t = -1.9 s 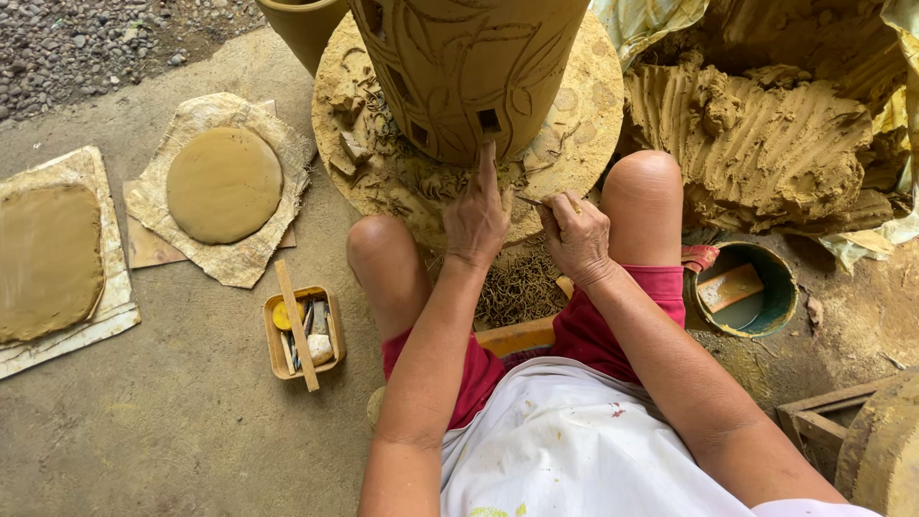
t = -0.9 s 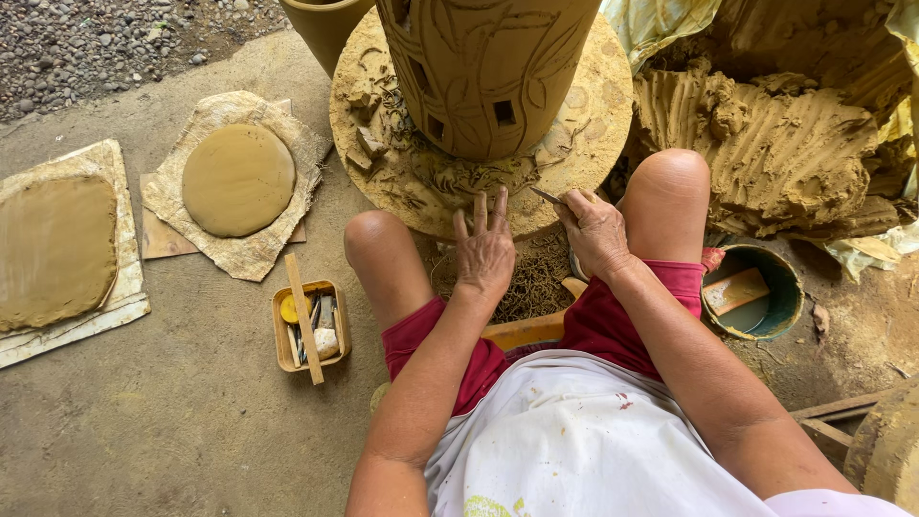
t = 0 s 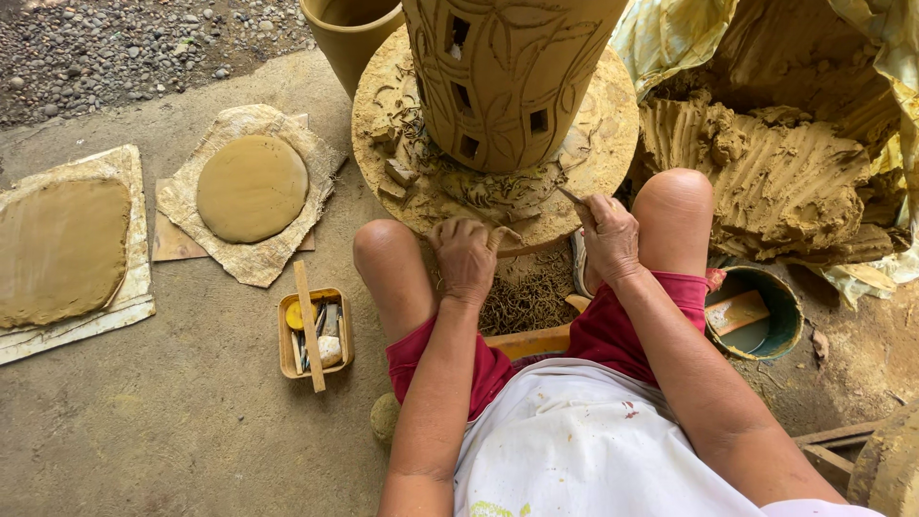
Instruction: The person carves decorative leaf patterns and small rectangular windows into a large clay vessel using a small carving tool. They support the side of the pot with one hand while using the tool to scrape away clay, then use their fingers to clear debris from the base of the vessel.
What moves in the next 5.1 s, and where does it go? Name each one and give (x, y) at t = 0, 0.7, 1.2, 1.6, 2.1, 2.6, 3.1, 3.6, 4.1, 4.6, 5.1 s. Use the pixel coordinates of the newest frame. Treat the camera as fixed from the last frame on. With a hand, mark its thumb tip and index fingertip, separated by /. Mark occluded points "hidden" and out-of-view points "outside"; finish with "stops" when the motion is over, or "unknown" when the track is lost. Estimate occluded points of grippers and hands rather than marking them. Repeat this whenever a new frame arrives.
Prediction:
large carved clay vessel: (505, 79) (505, 52) (505, 52) (504, 38) stops
small carving knife: (574, 200) (606, 110) (592, 96) (583, 89) (584, 84) (582, 83) (568, 92) (559, 105) (554, 110) (564, 111) (566, 90)
left hand: (502, 233)/(485, 240) (480, 248)/(476, 204) (445, 113)/(385, 86) (498, 103)/(396, 53) (499, 103)/(398, 53) (498, 106)/(395, 51) (500, 107)/(397, 50) (501, 107)/(398, 49) (503, 106)/(400, 53) (504, 101)/(393, 55) (503, 105)/(397, 62)
right hand: (577, 206)/(584, 204) (610, 125)/(608, 136) (599, 105)/(604, 123) (590, 99)/(601, 120) (588, 95)/(598, 114) (589, 93)/(596, 104) (568, 111)/(575, 114) (558, 126)/(567, 123) (558, 130)/(563, 130) (564, 130)/(569, 141) (561, 110)/(569, 116)

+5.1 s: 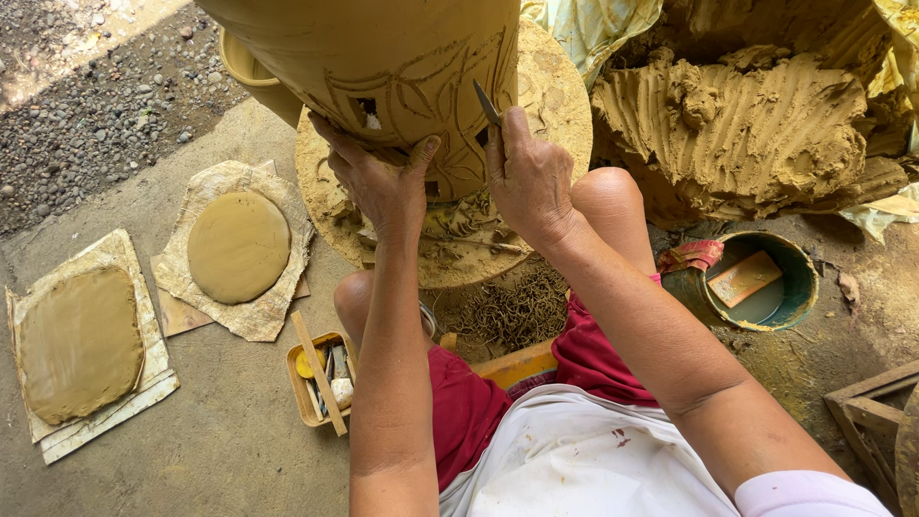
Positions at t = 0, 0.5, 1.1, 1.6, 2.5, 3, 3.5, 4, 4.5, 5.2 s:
small carving knife: (491, 111) (485, 115) (490, 134) (500, 125) (484, 135) (510, 86) (507, 85) (490, 99) (522, 98) (511, 98)
right hand: (492, 132)/(501, 136) (491, 136)/(496, 136) (498, 147)/(499, 165) (508, 132)/(503, 154) (485, 148)/(483, 170) (521, 96)/(513, 120) (517, 94)/(510, 118) (495, 107)/(491, 129) (528, 111)/(535, 124) (520, 112)/(532, 126)

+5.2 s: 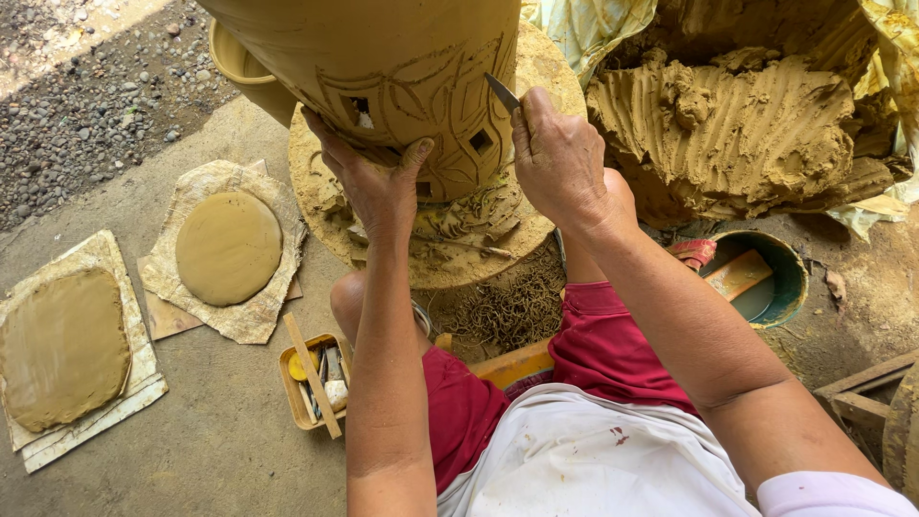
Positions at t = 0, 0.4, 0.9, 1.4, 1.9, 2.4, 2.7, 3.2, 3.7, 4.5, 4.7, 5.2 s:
large carved clay vessel: (398, 83) (399, 89) (401, 96) (400, 103) (400, 106) stops
small carving knife: (507, 98) (501, 95) (491, 86) (485, 87) (484, 88) (480, 90) (480, 91) (479, 93) (479, 97) (484, 103) (481, 103) (487, 111)
right hand: (516, 112)/(528, 126) (523, 117)/(530, 127) (498, 94)/(517, 110) (486, 95)/(506, 104) (484, 100)/(500, 109) (478, 97)/(496, 105) (480, 103)/(491, 102) (481, 105)/(490, 103) (475, 103)/(489, 108) (486, 117)/(496, 117) (482, 112)/(495, 115) (506, 113)/(509, 131)

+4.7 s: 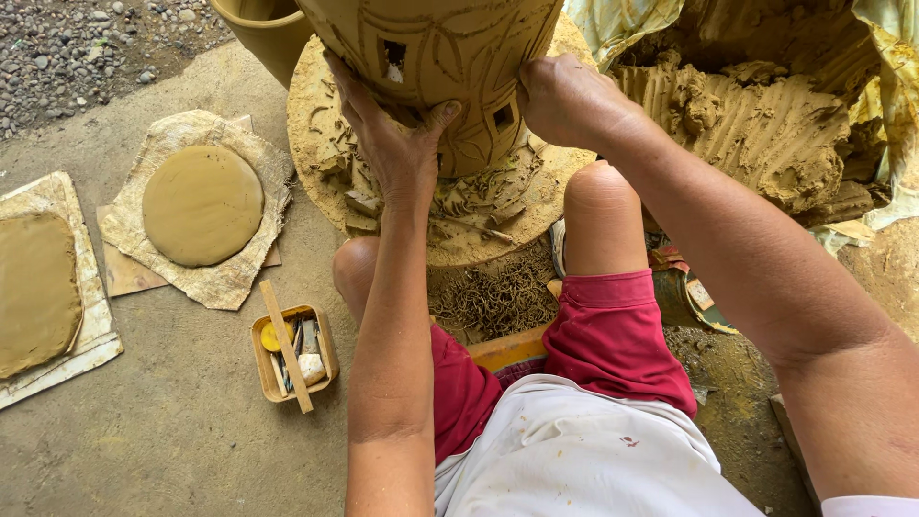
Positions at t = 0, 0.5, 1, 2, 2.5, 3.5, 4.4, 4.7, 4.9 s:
small carving knife: (520, 76) (519, 86) (544, 99) (532, 75) (531, 74) (516, 61) (511, 81) stops
right hand: (521, 85)/(529, 92) (539, 91)/(537, 111) (552, 122)/(568, 139) (536, 96)/(549, 112) (537, 94)/(548, 110) (518, 70)/(528, 85) (516, 97)/(524, 111) stops

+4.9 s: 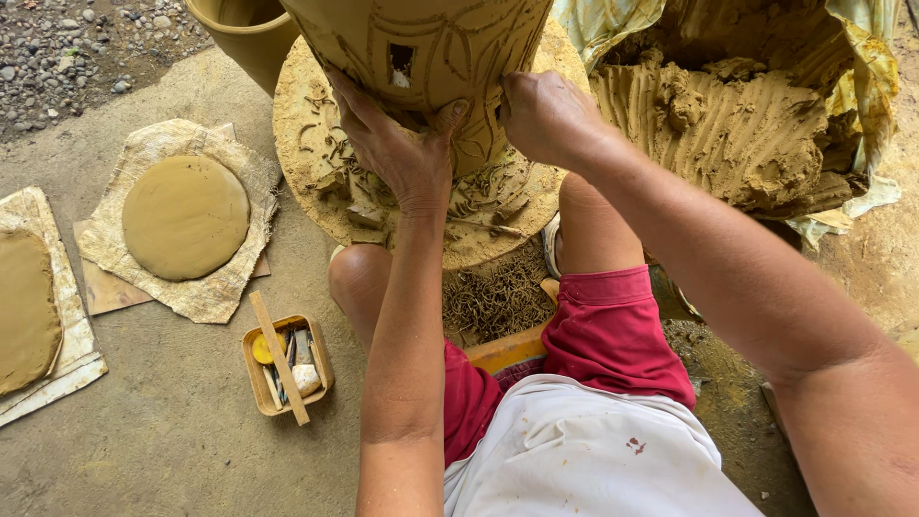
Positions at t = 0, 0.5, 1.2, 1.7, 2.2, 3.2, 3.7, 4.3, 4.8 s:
large carved clay vessel: (424, 75) (421, 71) (426, 57) (426, 57) (427, 61) (428, 67) (423, 56) stops
small carving knife: (504, 82) (501, 94) (529, 105) (523, 102) (528, 107) (509, 99) (505, 107) (552, 79) (549, 74)
left hand: (459, 100)/(331, 80) (458, 101)/(326, 81) (459, 107)/(323, 77) (456, 110)/(322, 75) (456, 113)/(323, 75) stops
right hand: (514, 102)/(517, 108) (524, 116)/(514, 110) (543, 109)/(542, 141) (536, 105)/(535, 137) (543, 111)/(539, 128) (506, 93)/(510, 123) (509, 102)/(504, 128) (568, 80)/(559, 112) (566, 78)/(558, 106)

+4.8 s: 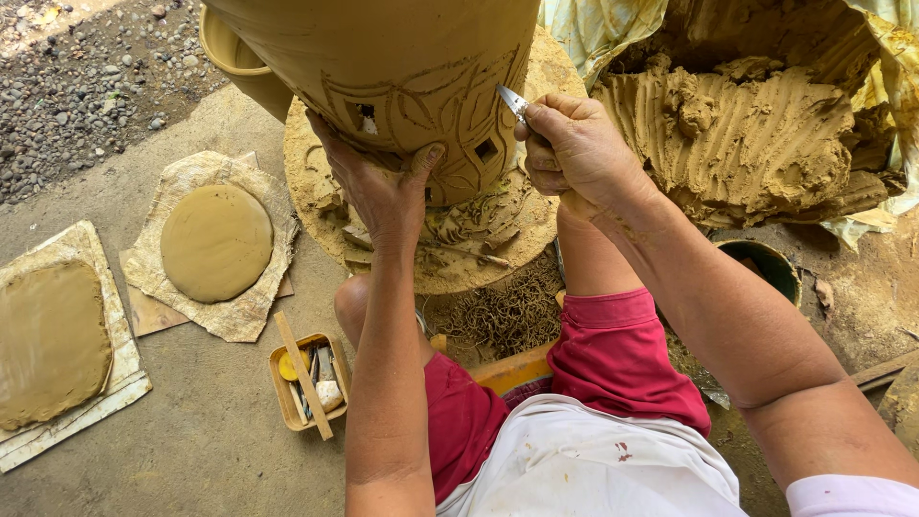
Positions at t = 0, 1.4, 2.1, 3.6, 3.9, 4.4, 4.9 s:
small carving knife: (514, 103) (485, 94) (569, 200) (558, 230) (557, 228) (548, 222) (539, 217)
left hand: (436, 148)/(314, 117) (432, 148)/(311, 121) (456, 223)/(447, 221) (461, 292)/(449, 264) (497, 318)/(480, 268) (500, 283)/(494, 276) (464, 285)/(416, 261)
right hand: (532, 105)/(526, 133) (487, 92)/(489, 117) (573, 210)/(567, 225) (562, 237)/(564, 245) (559, 238)/(567, 241) (521, 285)/(517, 278) (546, 221)/(553, 225)

